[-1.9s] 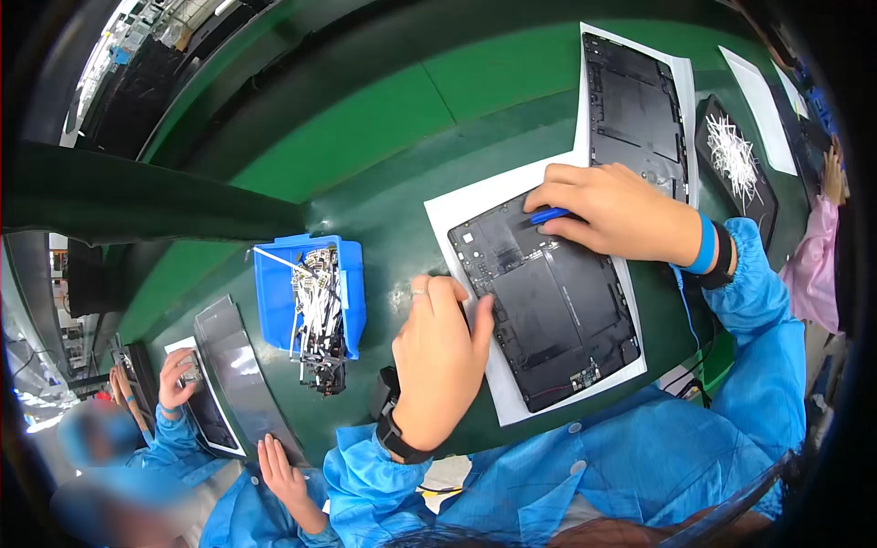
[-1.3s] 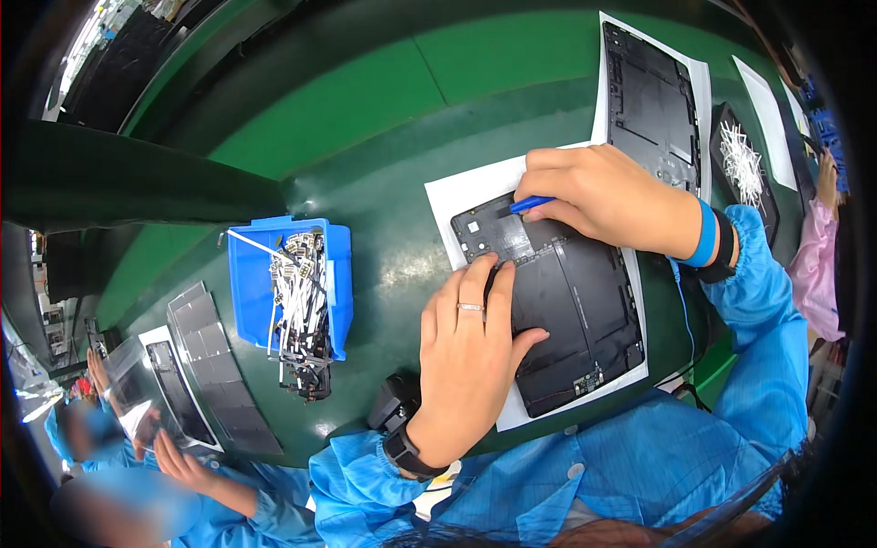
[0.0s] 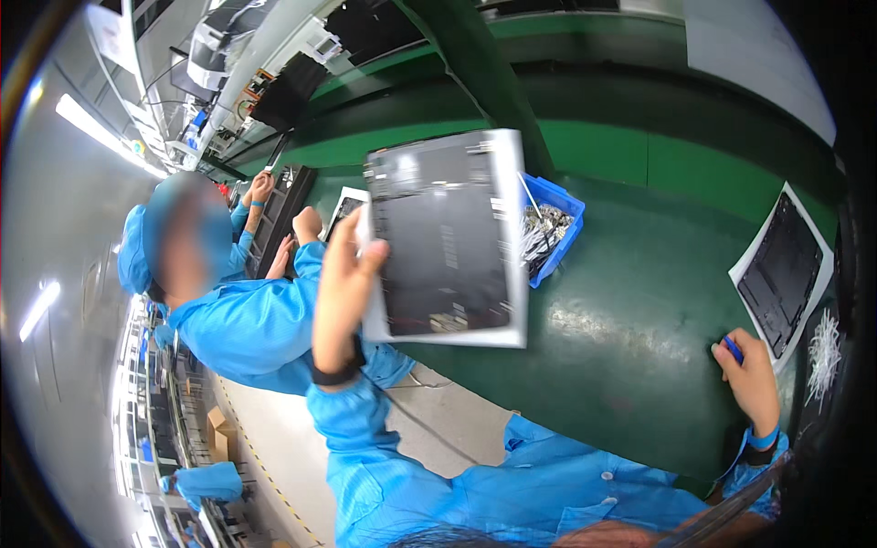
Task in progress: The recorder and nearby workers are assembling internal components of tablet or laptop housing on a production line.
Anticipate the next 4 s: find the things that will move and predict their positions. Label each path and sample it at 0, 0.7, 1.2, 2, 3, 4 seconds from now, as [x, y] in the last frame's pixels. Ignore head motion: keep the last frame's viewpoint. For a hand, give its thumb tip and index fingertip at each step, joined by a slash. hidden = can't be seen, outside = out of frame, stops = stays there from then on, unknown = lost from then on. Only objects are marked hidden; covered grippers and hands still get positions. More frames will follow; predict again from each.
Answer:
black tablet housing: [438, 236] [406, 245] stops
white paper sheet: [447, 240] [411, 241] stops
black tablet housing: [781, 274] [781, 274] [776, 260] [687, 334] stops
white paper sheet: [781, 275] [781, 275] [776, 260] [688, 321] stops
blue pry tool: [733, 349] [754, 323] [757, 317] [826, 313] [816, 247] [818, 245]
left hand: [388, 244]/[364, 199] [376, 223]/[367, 206] [650, 365]/[664, 333] [645, 339]/[641, 332] [530, 209]/[512, 210] [690, 327]/[697, 325]
right hand: [717, 349]/[726, 359] [739, 327]/[748, 324] [744, 328]/[755, 316] [826, 306]/[823, 304] [786, 281]/[792, 249] [708, 337]/[707, 319]

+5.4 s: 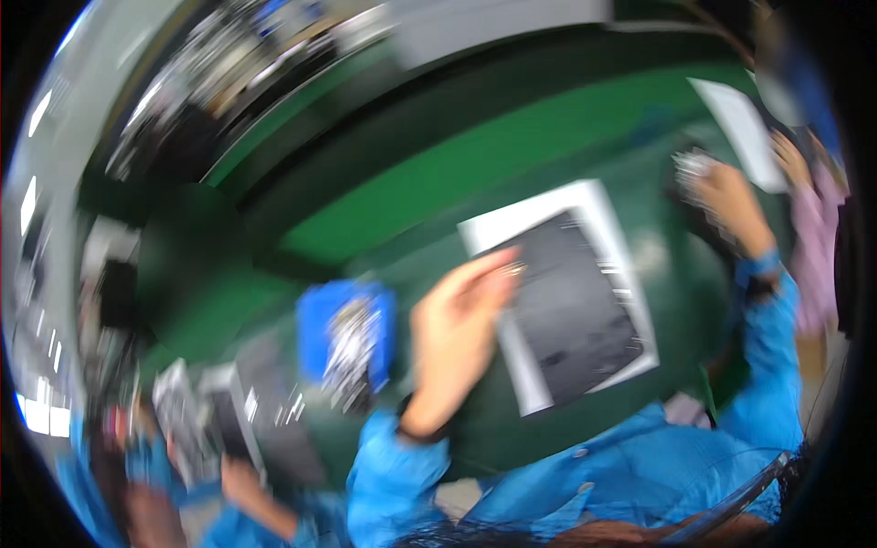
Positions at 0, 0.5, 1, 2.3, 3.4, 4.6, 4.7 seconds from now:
flex cable with gold connector: [517, 271] [570, 270] [577, 266] [552, 293] [521, 279] [538, 272] [539, 272]
left hand: [506, 275]/[507, 253] [542, 270]/[533, 262] [564, 277]/[560, 272] [582, 321]/[578, 316] [554, 366]/[526, 311] [554, 341]/[524, 298] [554, 337]/[524, 293]
right hand: [697, 183]/[703, 194] [622, 274]/[629, 276] [592, 252]/[595, 259] [662, 227]/[640, 218] [538, 277]/[545, 273] [572, 260]/[584, 265] [573, 261]/[585, 265]

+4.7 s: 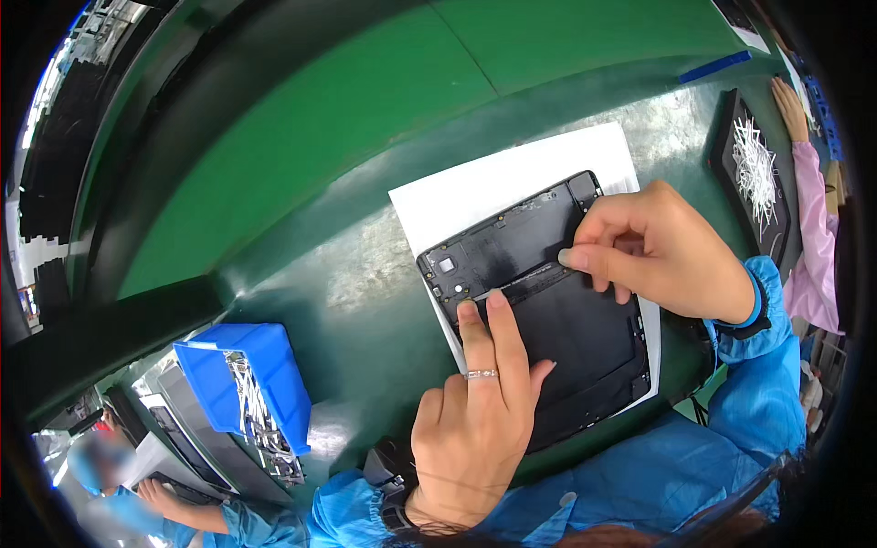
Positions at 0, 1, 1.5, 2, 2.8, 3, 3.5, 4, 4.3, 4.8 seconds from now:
black tablet housing: [545, 312] [545, 312] [545, 312] [545, 312] [545, 312] [542, 302] [529, 276] [376, 7] [370, 5] [329, 44]
white paper sheet: [528, 274] [528, 274] [528, 274] [528, 274] [528, 274] [541, 273] [528, 252] [370, 25] [355, 15] [313, 49]
flex cable with gold connector: [518, 284] [522, 282] [523, 281] [529, 277] [521, 265] [520, 256] [523, 235] hidden hidden hidden
left hand: [531, 362]/[489, 306] [523, 372]/[486, 307] [534, 369]/[495, 302] [519, 358]/[497, 292] [521, 348]/[461, 318] [510, 364]/[463, 361] [515, 369]/[448, 311] [355, 50]/[330, 26] [352, 51]/[289, 35] [127, 531]/[38, 328]
right hand: [575, 264]/[590, 268] [571, 263]/[596, 267] [571, 262]/[595, 265] [578, 249]/[622, 225] [570, 227]/[600, 196] [592, 219]/[622, 186] [572, 173]/[600, 153] [555, 175]/[588, 174] [555, 180]/[583, 177] [539, 193]/[562, 188]

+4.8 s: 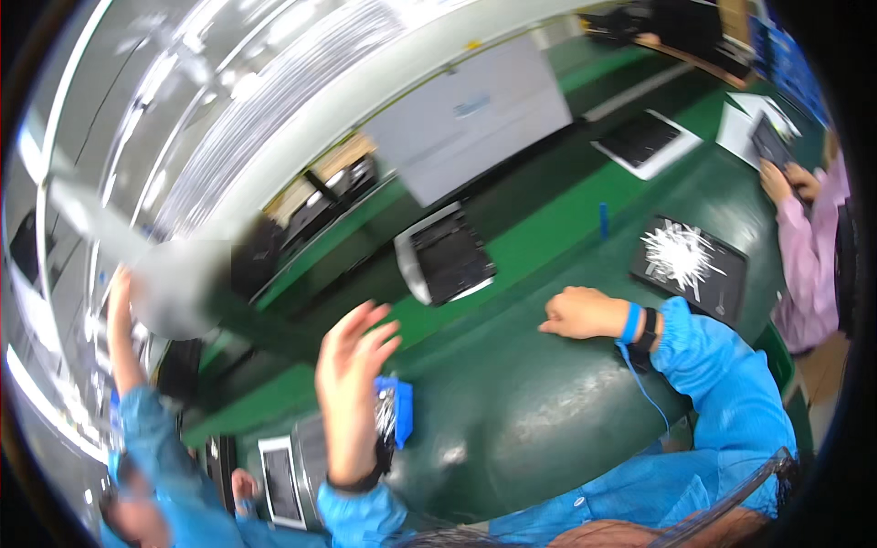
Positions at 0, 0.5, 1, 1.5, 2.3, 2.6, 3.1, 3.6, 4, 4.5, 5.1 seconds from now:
black tablet housing: [637, 138] [637, 138] [636, 137] [635, 137] [490, 241] [478, 299] [491, 301] [525, 292] [531, 313] [533, 283] [548, 353]
white paper sheet: [648, 145] [648, 145] [649, 141] [649, 142] [511, 256] [513, 308] [515, 323] [515, 323] [538, 342] [529, 350] [531, 354]
left hand: [373, 335]/[366, 303] [518, 438]/[504, 412] [547, 412]/[524, 385] [556, 414]/[531, 384] [557, 406]/[530, 379] [561, 401]/[533, 373] [548, 415]/[527, 382] [549, 403]/[538, 378] [546, 420]/[548, 408] [488, 387]/[466, 364] [509, 427]/[500, 414]
right hand: [545, 327]/[564, 325] [612, 126]/[618, 127] [640, 166]/[638, 159] [643, 151]/[643, 147] [525, 256]/[520, 253] [533, 333]/[528, 328] [510, 392]/[498, 379] [552, 236]/[557, 233] [567, 243]/[570, 246] [585, 206]/[578, 199] [540, 280]/[535, 278]

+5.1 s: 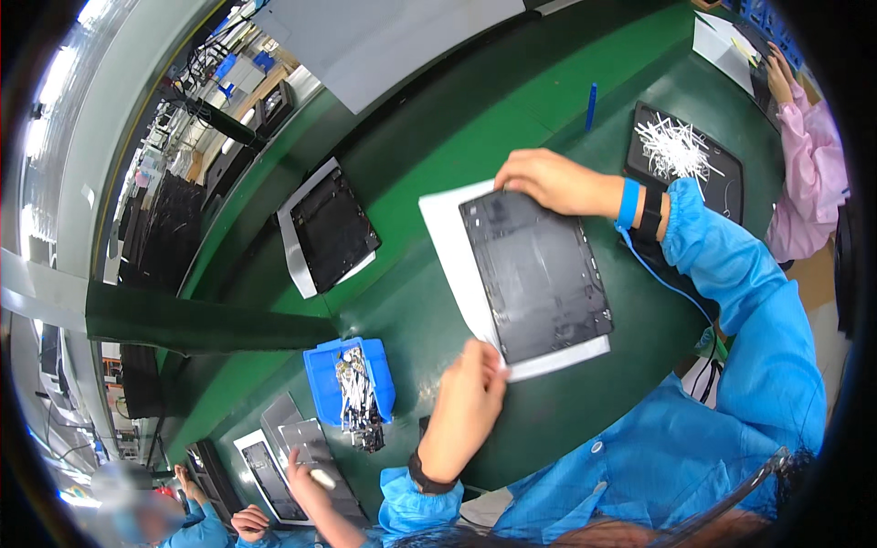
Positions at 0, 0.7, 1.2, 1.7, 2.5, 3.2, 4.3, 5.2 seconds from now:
blue pry tool: [591, 107] [586, 104] [529, 204] [573, 346] [571, 184] [629, 274] [589, 106] [589, 106]
left hand: [506, 370]/[493, 357] [550, 335]/[516, 282] [524, 317]/[514, 282] [532, 342]/[516, 284] [551, 352]/[512, 283] [549, 350]/[513, 279] [351, 368]/[339, 368] [341, 364]/[346, 353]
right hand: [510, 187]/[502, 185] [567, 120]/[576, 116] [508, 247]/[510, 243] [567, 357]/[562, 346] [565, 210]/[573, 209] [621, 299]/[623, 289] [610, 120]/[611, 102] [679, 199]/[676, 178]

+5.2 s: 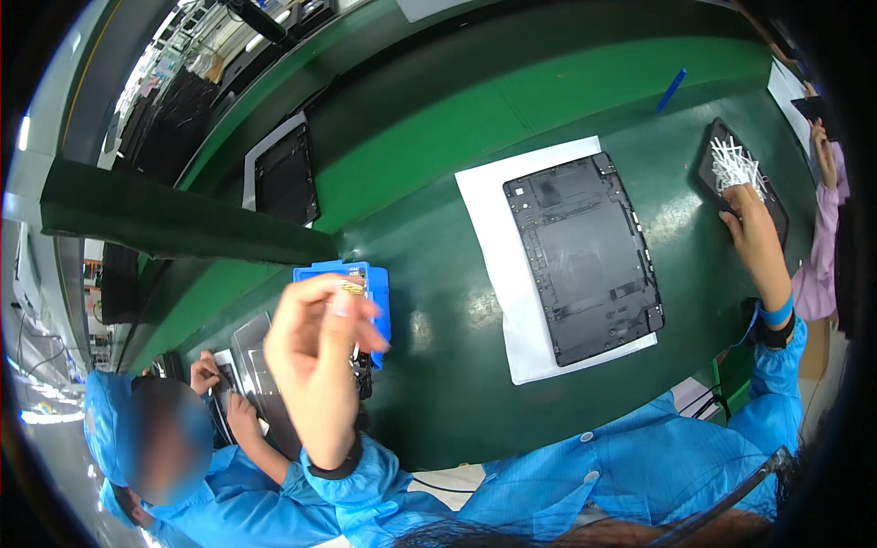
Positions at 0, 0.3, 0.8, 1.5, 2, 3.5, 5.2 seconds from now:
flex cable with gold connector: [352, 290] [534, 237] [571, 253] [581, 275] [551, 260] [592, 263] [562, 217]
left hand: [349, 293]/[357, 280] [524, 255]/[524, 229] [553, 271]/[568, 248] [573, 260]/[572, 242] [556, 266]/[558, 240] [556, 280]/[570, 269] [536, 271]/[536, 240]
right hand: [725, 216]/[728, 196] [702, 223]/[707, 195] [580, 268]/[578, 261] [610, 284]/[603, 281] [730, 176]/[730, 177] [724, 206]/[723, 165] [583, 199]/[598, 212]

